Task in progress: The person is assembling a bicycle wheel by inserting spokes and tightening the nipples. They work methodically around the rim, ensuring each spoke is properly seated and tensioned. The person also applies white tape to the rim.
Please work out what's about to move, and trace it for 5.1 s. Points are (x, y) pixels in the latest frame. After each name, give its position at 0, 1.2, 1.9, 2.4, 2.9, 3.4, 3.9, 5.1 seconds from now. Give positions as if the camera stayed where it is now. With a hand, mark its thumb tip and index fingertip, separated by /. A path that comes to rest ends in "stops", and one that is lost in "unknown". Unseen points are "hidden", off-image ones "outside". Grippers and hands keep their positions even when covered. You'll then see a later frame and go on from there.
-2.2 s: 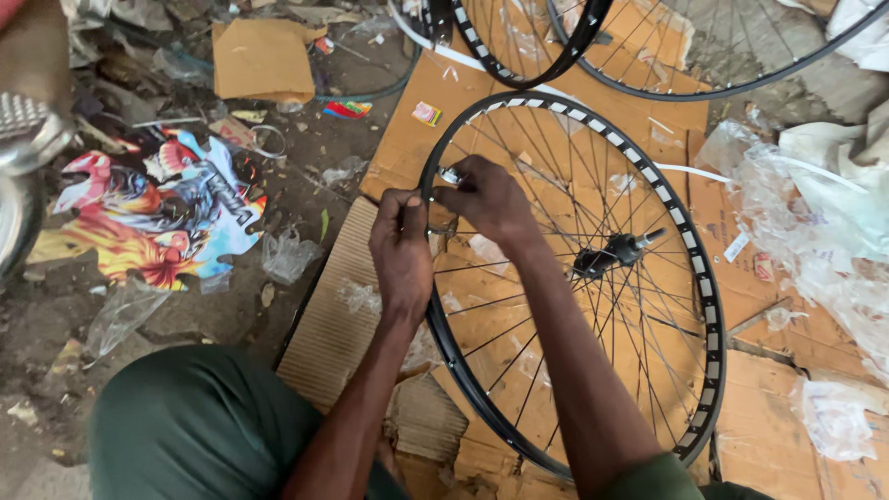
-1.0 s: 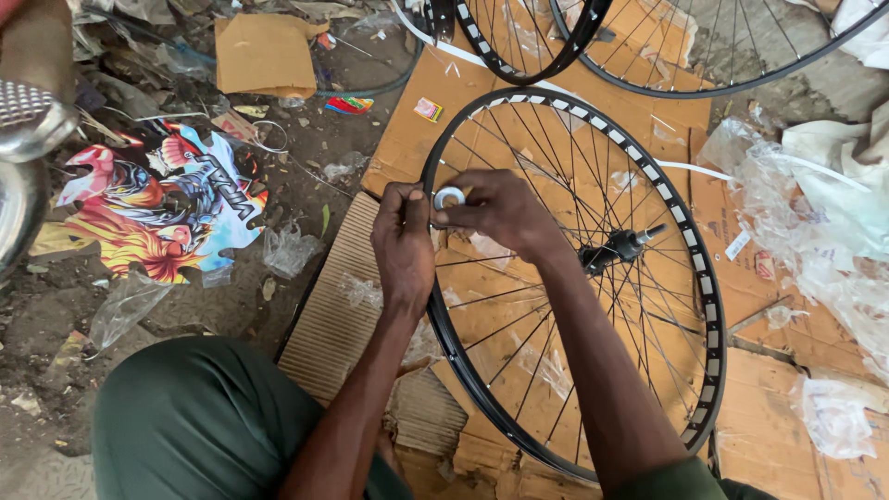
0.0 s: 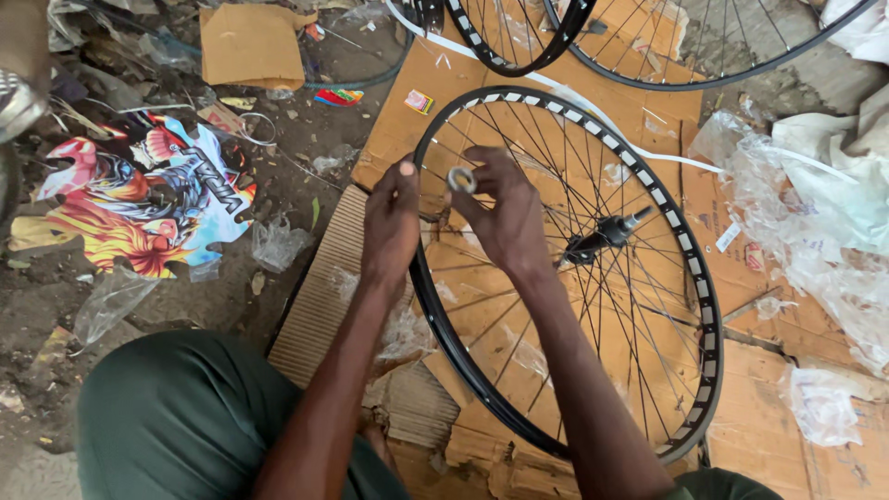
round silver spoke wrench: (461, 179) (435, 194) (437, 190) (432, 191) (456, 199) (430, 199) (435, 196) (433, 192)
left hand: (404, 170)/(417, 174) (406, 189)/(408, 203) (405, 185)/(407, 205) (405, 186)/(408, 204) (410, 184)/(419, 180) (398, 192)/(417, 203) (408, 186)/(422, 195) (408, 185)/(409, 199)
right hand: (454, 196)/(466, 176) (436, 208)/(443, 184) (428, 212)/(443, 187) (428, 214)/(444, 190) (451, 216)/(463, 180) (428, 221)/(425, 195) (442, 214)/(455, 197) (437, 210)/(445, 192)

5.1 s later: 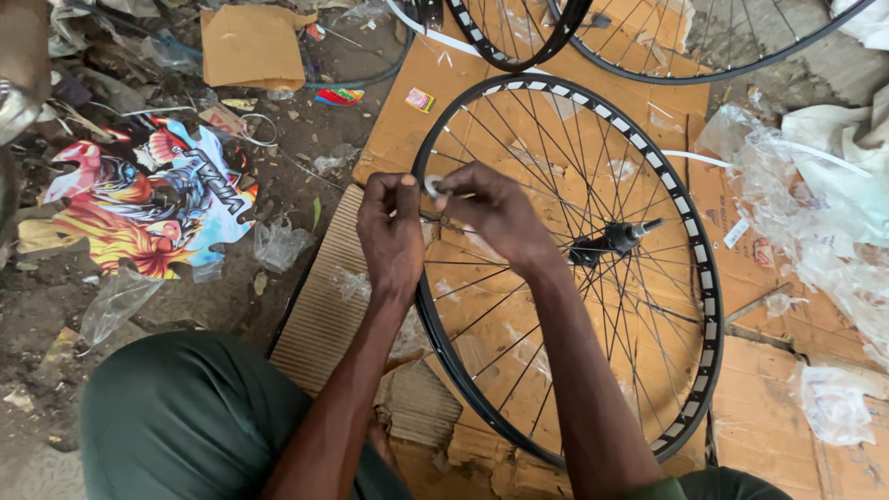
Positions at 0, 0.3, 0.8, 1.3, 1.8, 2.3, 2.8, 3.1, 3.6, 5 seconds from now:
round silver spoke wrench: (435, 186) (436, 189) (438, 186) (437, 192) (435, 187) (438, 183) (437, 187) (433, 183) (469, 160) (474, 149)
right hand: (439, 204)/(447, 187) (436, 207)/(447, 194) (439, 202)/(448, 185) (435, 205)/(448, 193) (433, 209)/(443, 191) (439, 200)/(449, 181) (431, 204)/(455, 180) (429, 202)/(442, 182) (457, 180)/(469, 145) (463, 163)/(481, 142)

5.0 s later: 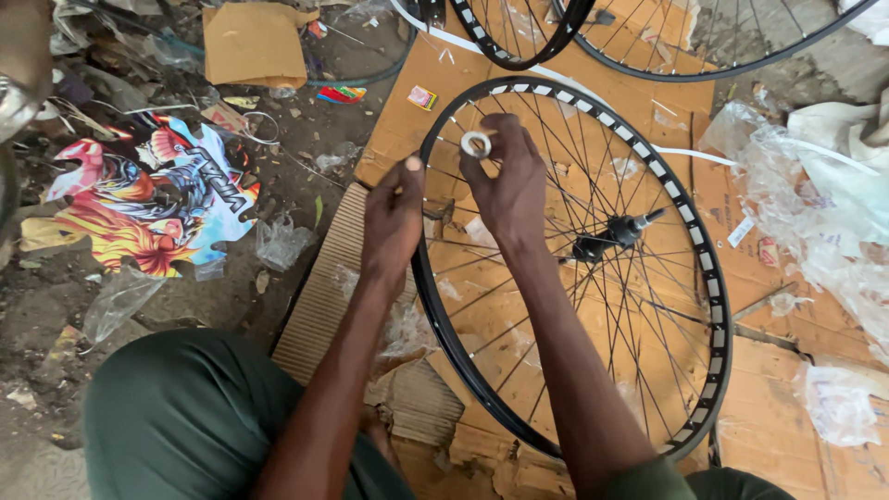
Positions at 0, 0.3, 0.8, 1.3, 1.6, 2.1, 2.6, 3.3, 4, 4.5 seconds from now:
round silver spoke wrench: (475, 144) (458, 198) (439, 186) (437, 181) (439, 187) (439, 183) (451, 168) (441, 176) (453, 176) (466, 174)
left hand: (416, 165)/(426, 181) (409, 190)/(412, 192) (409, 177)/(419, 187) (408, 176)/(419, 185) (409, 176)/(419, 188) (409, 176)/(418, 191) (418, 167)/(431, 169) (416, 174)/(430, 163) (414, 164)/(415, 167) (413, 169)/(416, 166)
right hand: (465, 158)/(483, 137) (453, 220)/(452, 183) (441, 199)/(453, 182) (431, 205)/(449, 180) (432, 201)/(453, 184) (435, 191)/(462, 176) (447, 183)/(464, 174) (439, 193)/(436, 178) (453, 190)/(466, 176) (464, 192)/(473, 185)

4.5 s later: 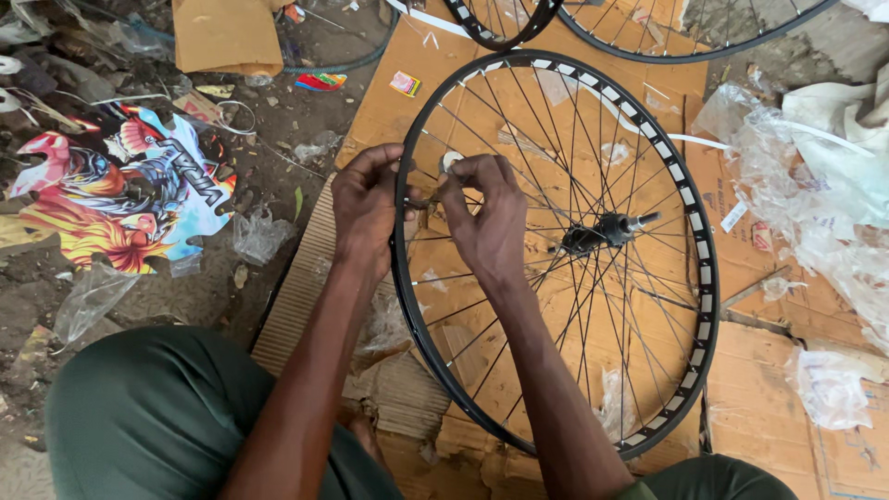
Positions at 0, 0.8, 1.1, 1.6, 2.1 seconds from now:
round silver spoke wrench: (451, 162) (457, 155) (451, 160) (448, 170) (431, 175)
right hand: (450, 181)/(459, 174) (452, 171)/(463, 166) (450, 178)/(462, 166) (448, 193)/(452, 146) (432, 186)/(434, 167)

